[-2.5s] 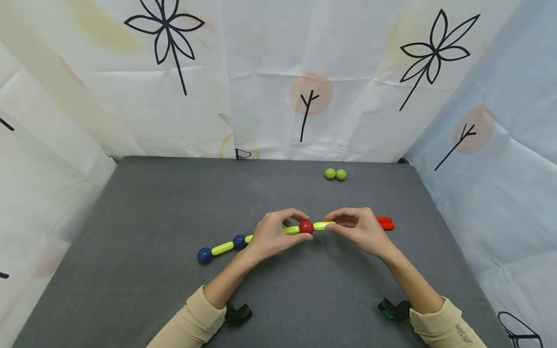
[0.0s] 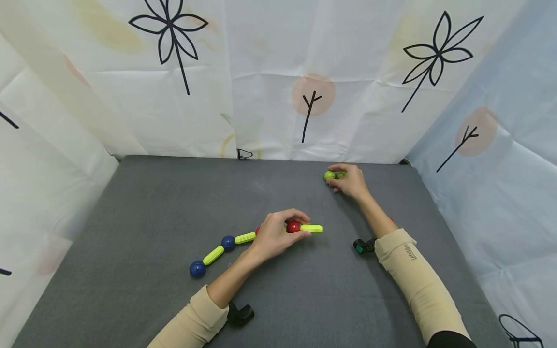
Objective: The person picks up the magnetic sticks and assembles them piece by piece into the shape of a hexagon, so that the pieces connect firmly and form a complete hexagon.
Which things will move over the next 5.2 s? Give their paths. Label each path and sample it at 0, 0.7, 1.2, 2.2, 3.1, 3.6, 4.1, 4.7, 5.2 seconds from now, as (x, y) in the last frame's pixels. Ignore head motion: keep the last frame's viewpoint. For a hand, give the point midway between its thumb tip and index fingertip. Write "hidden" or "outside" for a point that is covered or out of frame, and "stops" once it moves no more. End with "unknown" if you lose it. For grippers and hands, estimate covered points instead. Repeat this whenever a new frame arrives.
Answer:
chain of magnetic sticks and balls: (246, 238) (247, 237) (244, 237) (243, 236) (246, 234) (250, 242) (262, 257) (277, 259) (279, 257)
yellow magnetic stick: (312, 228) (312, 229) (309, 226) (307, 223) (307, 219) (309, 219) (309, 221) (307, 217) (304, 212)
green magnetic ball: (329, 176) (328, 177) (324, 178) (324, 225) (323, 219) (326, 220) (326, 220) (323, 216) (321, 210)
left hand: (309, 230) (309, 230) (307, 228) (304, 224) (249, 231) (239, 249) (257, 271) (279, 279) (277, 244)
right hand: (328, 175) (324, 177) (322, 179) (321, 229) (319, 221) (320, 221) (320, 221) (318, 218) (317, 213)

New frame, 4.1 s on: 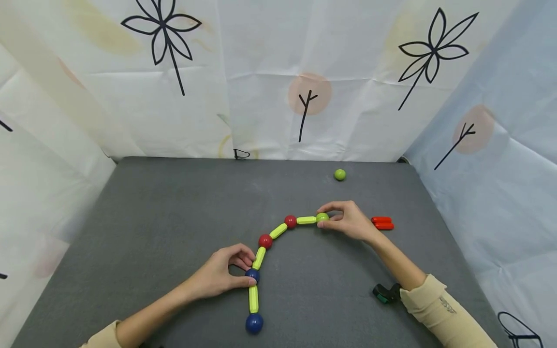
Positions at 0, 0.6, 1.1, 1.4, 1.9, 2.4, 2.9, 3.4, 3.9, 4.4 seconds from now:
chain of magnetic sticks and balls: (259, 257) (274, 260) (276, 257) (276, 256) (274, 258) stops
yellow magnetic stick: (306, 220) (304, 217) (301, 212) (300, 210) (302, 207) stops
green magnetic ball: (322, 219) (319, 216) (317, 210) (316, 208) (313, 206) (310, 206) stops
red magnetic stick: (381, 219) (381, 219) (381, 219) (381, 219) (381, 219) (381, 219) (381, 219) (381, 219) (362, 203) (324, 205)
left hand: (254, 272) (276, 280) (273, 244) (281, 214) (305, 205) stops
right hand: (318, 221) (315, 218) (314, 212) (315, 210) (313, 207) (322, 204) (370, 208) (382, 216) (363, 204) (324, 203)

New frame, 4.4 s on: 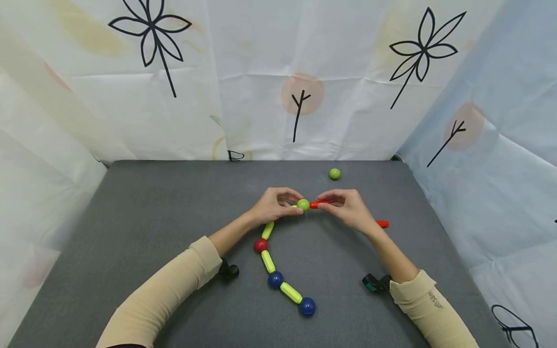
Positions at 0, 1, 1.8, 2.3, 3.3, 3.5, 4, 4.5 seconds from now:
green magnetic ball: (335, 174) (335, 174) (334, 174) (336, 180) (330, 209) (328, 213) (327, 216) (325, 218)
red magnetic stick: (319, 205) (315, 202) (315, 202) (314, 201) (313, 208) (312, 210) (312, 214) (310, 216)
left hand: (300, 206) (307, 204) (308, 204) (308, 204) (319, 211) (321, 213) (323, 216) (321, 218)
right hand: (319, 203) (320, 188) (330, 174) (332, 180) (328, 212) (328, 215) (335, 218) (372, 221)

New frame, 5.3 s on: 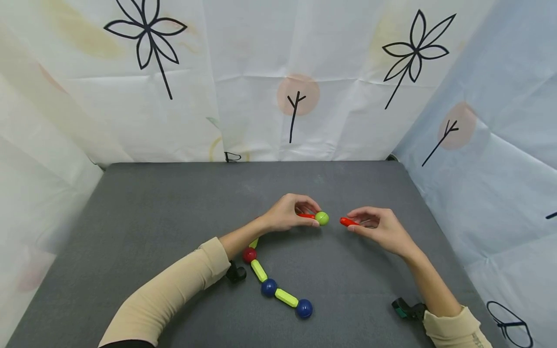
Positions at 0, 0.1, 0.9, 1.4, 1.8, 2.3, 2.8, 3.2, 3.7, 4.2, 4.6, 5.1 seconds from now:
chain of magnetic sticks and balls: (259, 271) (259, 270) (259, 270) (258, 271) (255, 265) (249, 257) (249, 255) (251, 255) (252, 254) (252, 252) (250, 242) (253, 244)
yellow magnetic stick: hidden hidden hidden (271, 221) (272, 221) (267, 216) (264, 213) (263, 213) (262, 212) (263, 210) (269, 204) (270, 204)
green magnetic ball: hidden hidden hidden (287, 217) (287, 218) (282, 214) (280, 211) (278, 210) (277, 209) (278, 207) (281, 199) (283, 199)
green magnetic ball: (322, 218) (322, 219) (321, 221) (317, 231) (311, 238) (306, 236) (301, 233) (300, 232) (297, 231) (297, 230) (297, 223) (299, 221)
red magnetic stick: (307, 217) (308, 216) (307, 218) (303, 224) (299, 228) (294, 225) (290, 223) (288, 222) (287, 219) (287, 218) (289, 210) (291, 211)
red magnetic stick: (349, 222) (343, 223) (334, 232) (326, 246) (319, 255) (312, 253) (306, 251) (304, 249) (300, 247) (300, 245) (298, 238) (299, 238)
left hand: (318, 220) (319, 221) (318, 221) (314, 251) (299, 299) (294, 277) (296, 275) (294, 278) (282, 268) (250, 231) (255, 224) (260, 210)
right hand: (348, 225) (343, 226) (327, 224) (319, 234) (312, 243) (305, 242) (301, 239) (298, 238) (297, 240) (295, 247) (294, 237) (289, 211)

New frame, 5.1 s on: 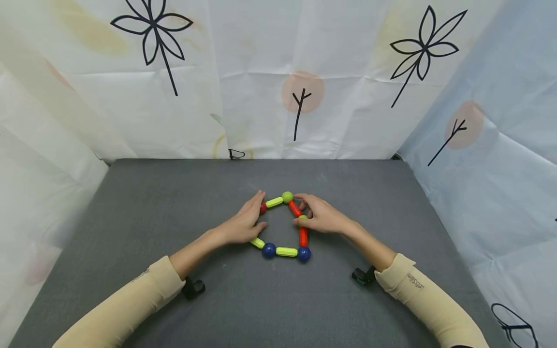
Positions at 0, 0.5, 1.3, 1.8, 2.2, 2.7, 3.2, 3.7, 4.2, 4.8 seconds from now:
yellow magnetic stick: (274, 202) (278, 198) (279, 198) (280, 199) (281, 200) (281, 198) stops
green magnetic ball: (303, 219) (311, 215) (309, 217) (308, 218) (309, 217) (311, 221) stops
left hand: (264, 208) (264, 198) (258, 207) (262, 216) (260, 212) (270, 200) (270, 196) (262, 204) (259, 207) (264, 212)
right hand: (292, 209) (300, 208) (296, 210) (296, 213) (297, 213) (293, 200) (295, 201) (297, 200) (299, 201) (303, 221)

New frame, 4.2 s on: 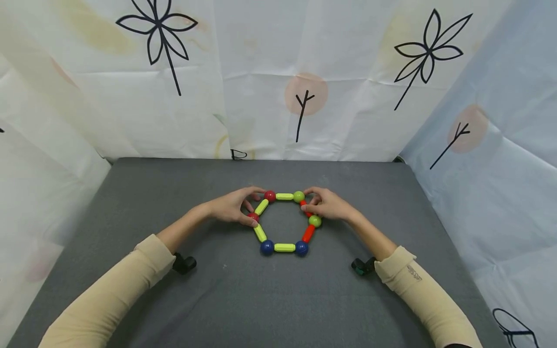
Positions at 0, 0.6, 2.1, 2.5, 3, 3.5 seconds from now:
chain of magnetic sticks and balls: (260, 233) (261, 232) (261, 222) stops
right hand: (301, 202) (304, 223) (307, 207) stops

